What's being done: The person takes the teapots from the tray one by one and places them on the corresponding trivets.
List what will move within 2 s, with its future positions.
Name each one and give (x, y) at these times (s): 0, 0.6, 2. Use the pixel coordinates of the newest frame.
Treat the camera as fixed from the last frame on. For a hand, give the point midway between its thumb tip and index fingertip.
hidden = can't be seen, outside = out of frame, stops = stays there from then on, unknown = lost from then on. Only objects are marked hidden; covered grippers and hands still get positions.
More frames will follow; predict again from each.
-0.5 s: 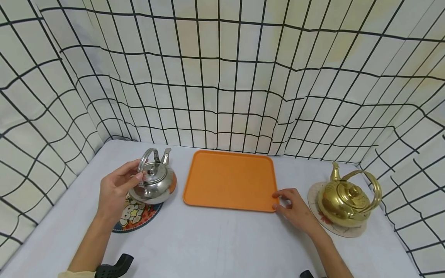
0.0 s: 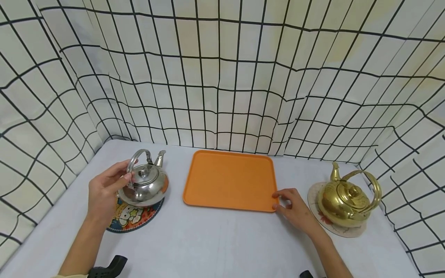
silver teapot: (144, 185) (135, 188) (130, 193)
left hand: (125, 167) (111, 167) (100, 176)

